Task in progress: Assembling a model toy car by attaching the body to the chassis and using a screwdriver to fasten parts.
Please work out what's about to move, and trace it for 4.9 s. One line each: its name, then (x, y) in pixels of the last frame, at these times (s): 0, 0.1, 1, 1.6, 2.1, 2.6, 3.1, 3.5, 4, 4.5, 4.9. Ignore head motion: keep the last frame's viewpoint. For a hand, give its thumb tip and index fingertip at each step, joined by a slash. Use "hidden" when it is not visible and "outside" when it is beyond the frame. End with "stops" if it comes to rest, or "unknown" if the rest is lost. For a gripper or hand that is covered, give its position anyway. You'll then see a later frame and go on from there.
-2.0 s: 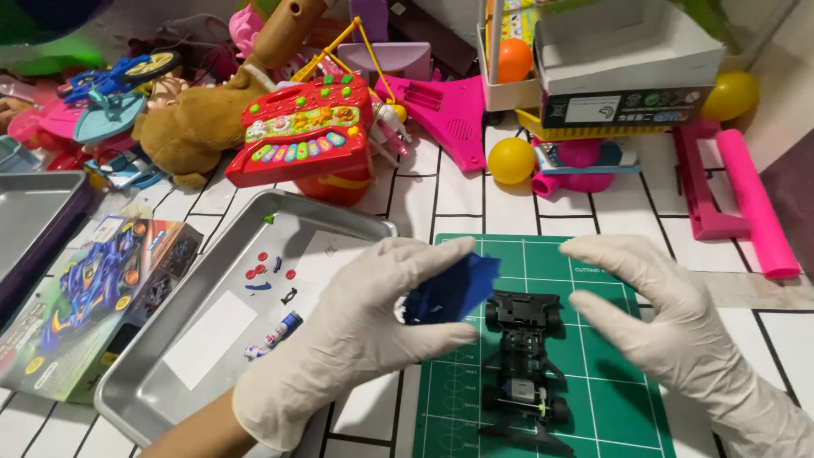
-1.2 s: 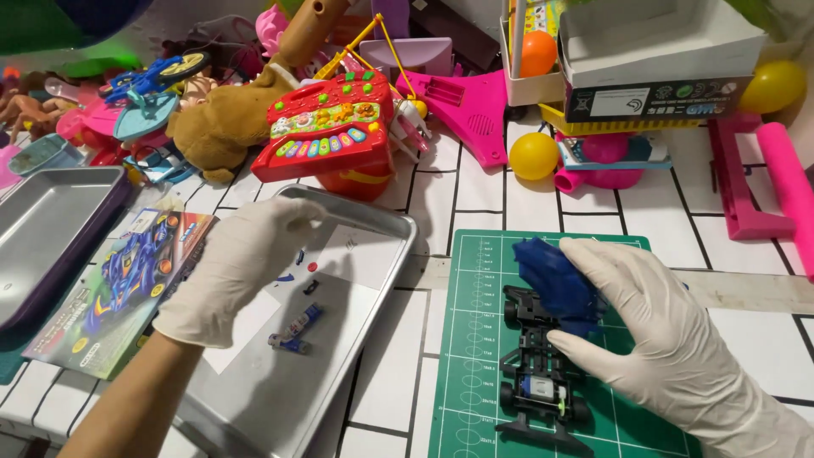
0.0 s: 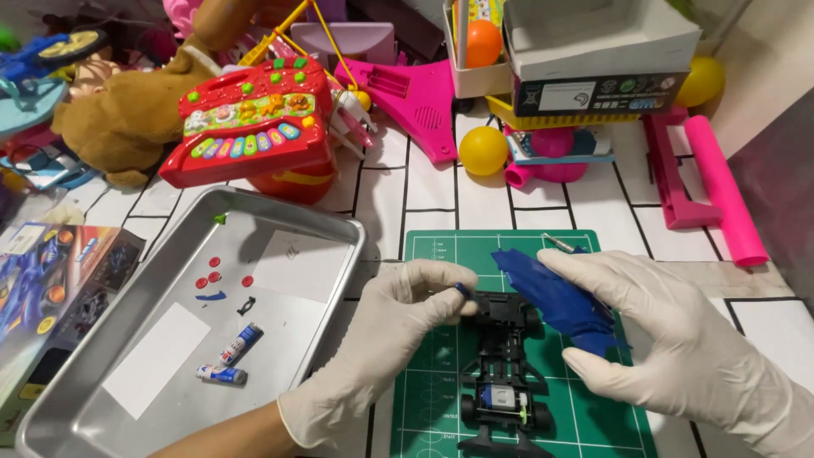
blue car body shell: (562, 300) (561, 303) (519, 331) (516, 326) (520, 322) (525, 324) (526, 325) (528, 327) (532, 331) (530, 335) (533, 338)
short blue plastic piece: (463, 291) (461, 283) (445, 272) (449, 270) hidden hidden hidden hidden hidden hidden hidden
left hand: (464, 294)/(472, 280) (463, 292)/(470, 278) (444, 281)/(453, 260) (451, 287)/(456, 258) (456, 297)/(462, 263) (463, 303)/(469, 266) (462, 306)/(471, 268) (465, 308)/(470, 271) (469, 317)/(472, 279) (468, 323)/(471, 289) (468, 326)/(471, 292)
right hand: (571, 348)/(547, 256) (573, 357)/(544, 260) (523, 397)/(514, 284) (519, 384)/(516, 282) (524, 379)/(517, 281) (537, 372)/(522, 281) (536, 373)/(523, 283) (538, 375)/(525, 284) (543, 369)/(526, 292) (539, 371)/(527, 294) (537, 378)/(528, 295)

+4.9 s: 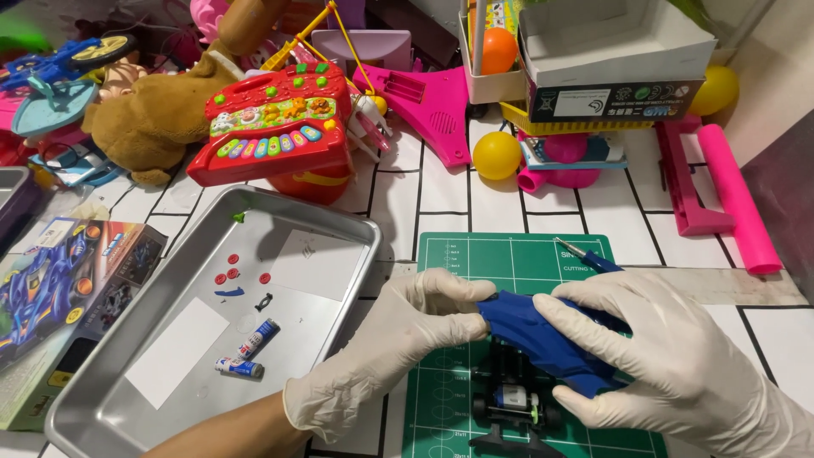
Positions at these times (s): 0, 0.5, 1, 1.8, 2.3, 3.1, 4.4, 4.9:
blue car body shell: (547, 340) (528, 324) (501, 342) (503, 359) (502, 360) (572, 300) (508, 344) (505, 345)
black car chassis: (510, 378) (510, 378) (510, 378) (510, 378) (510, 378) (518, 367) (499, 330) (498, 334)
left hand: (482, 327)/(485, 294) (475, 293)/(480, 261) (460, 275)/(468, 257) (476, 291)/(486, 271) (478, 292)/(491, 273) (501, 358)/(484, 266) (469, 290)/(493, 255) (469, 286)/(495, 262)
right hand: (551, 380)/(543, 297) (520, 385)/(528, 280) (549, 429)/(527, 290) (536, 450)/(504, 301) (529, 450)/(498, 306) (601, 360)/(577, 230) (531, 427)/(509, 308) (521, 419)/(508, 310)

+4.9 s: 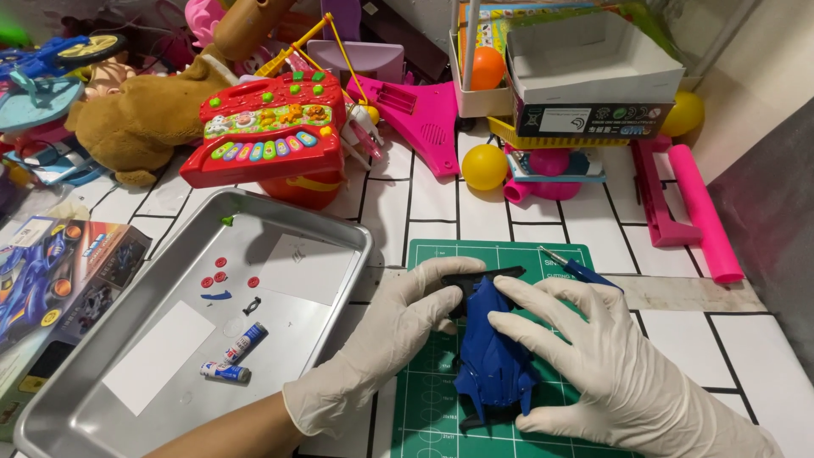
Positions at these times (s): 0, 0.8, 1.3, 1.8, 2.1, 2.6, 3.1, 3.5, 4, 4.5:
left hand: (459, 292)/(483, 269) (487, 337)/(457, 248) (488, 337)/(465, 265) (487, 383)/(474, 286) (489, 378)/(470, 278) (487, 377)/(468, 277) (486, 372)/(469, 277) (486, 372)/(469, 279) (487, 374)/(468, 278) (475, 340)/(453, 246)
right hand: (507, 423)/(495, 316) (505, 417)/(490, 305) (508, 419)/(491, 309) (510, 420)/(489, 309) (511, 417)/(489, 303) (508, 418)/(489, 293) (506, 413)/(492, 288) (508, 413)/(492, 287) (506, 413)/(491, 285) (524, 403)/(509, 275)

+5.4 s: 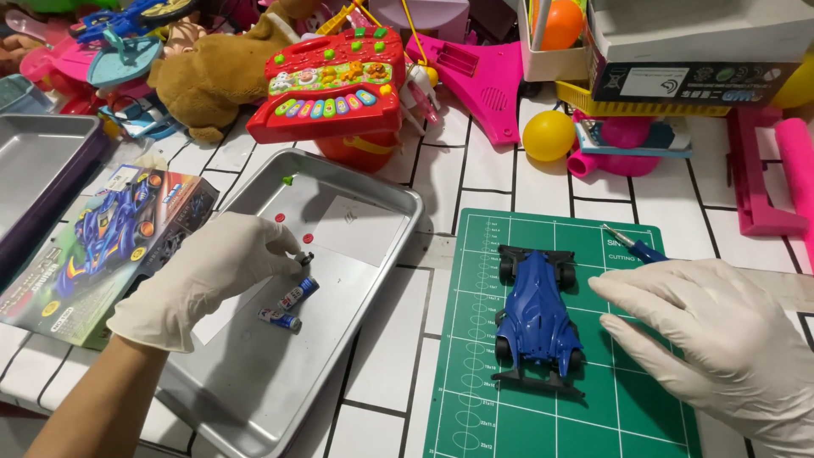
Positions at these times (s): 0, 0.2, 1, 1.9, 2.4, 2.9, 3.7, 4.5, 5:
small black body clip: (305, 260) (306, 260) (552, 320) hidden hidden hidden hidden hidden hidden
left hand: (296, 272)/(295, 262) (295, 264)/(295, 273) (544, 331)/(539, 322) (533, 350)/(537, 268) (532, 344)/(532, 269) stops
right hand: (607, 319)/(599, 284) (605, 319)/(598, 287) (566, 337)/(568, 313) (555, 349)/(550, 340) (553, 353)/(544, 349) (543, 363)/(528, 354) (547, 366)/(529, 356) (547, 354)/(541, 357) (550, 351)/(546, 359)

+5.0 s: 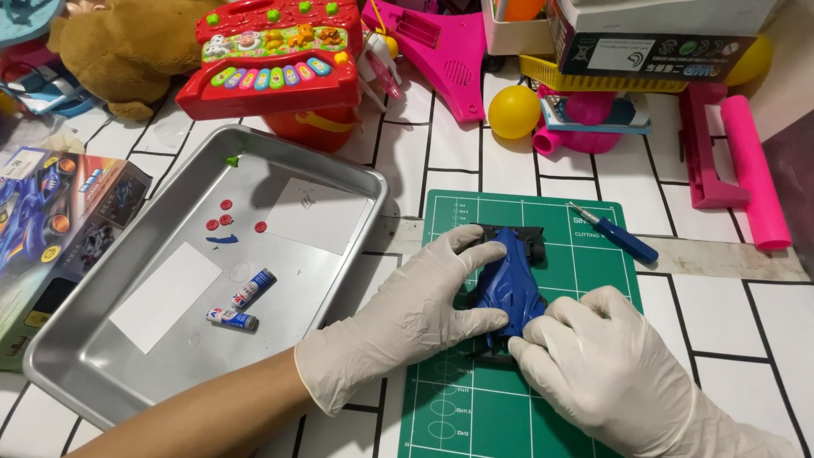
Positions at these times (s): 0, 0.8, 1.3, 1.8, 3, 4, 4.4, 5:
left hand: (505, 323)/(503, 247) (504, 324)/(502, 248) (505, 324)/(502, 247) (505, 324)/(503, 246) (504, 323)/(503, 248) (505, 317)/(502, 247) (489, 300)/(494, 239) (485, 295)/(495, 240)
right hand: (523, 331)/(520, 338) (520, 331)/(524, 339) (517, 328)/(531, 344) (521, 327)/(538, 350) (521, 333)/(534, 346) (515, 339)/(537, 339) (529, 339)/(545, 331) (542, 321)/(537, 309)

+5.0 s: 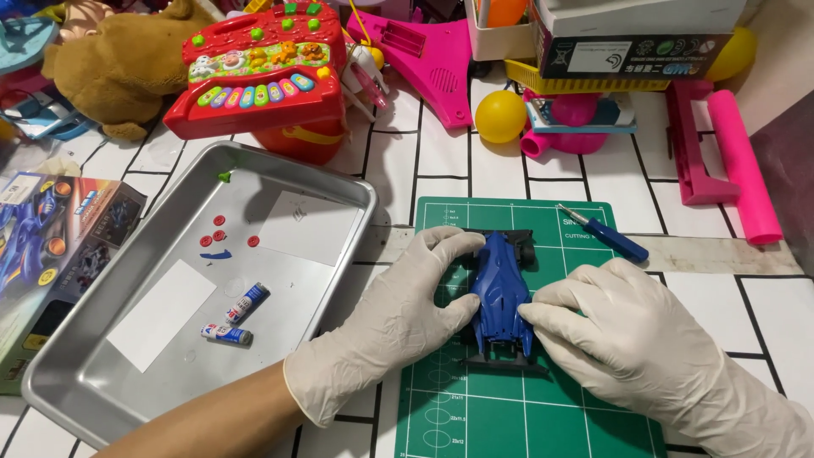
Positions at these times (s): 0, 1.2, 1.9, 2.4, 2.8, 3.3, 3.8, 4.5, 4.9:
curved blue plastic fin: (216, 254) (216, 254) (216, 254) (216, 254) hidden hidden hidden (503, 283) (499, 296)
left hand: (475, 300)/(482, 244) (467, 278)/(477, 237) (467, 263)/(458, 290) (482, 274)/(458, 295) (370, 211)/(369, 201) (213, 267)/(233, 244) (216, 258)/(237, 257) (494, 285)/(508, 276) (490, 297)/(499, 287)
right hand: (531, 324)/(526, 312) (548, 298)/(536, 285) (544, 297)/(575, 308) (555, 285)/(547, 262) (563, 287)/(558, 268) (561, 280)/(555, 271) (569, 274)/(562, 265) (547, 298)/(541, 275) (523, 317)/(511, 295)

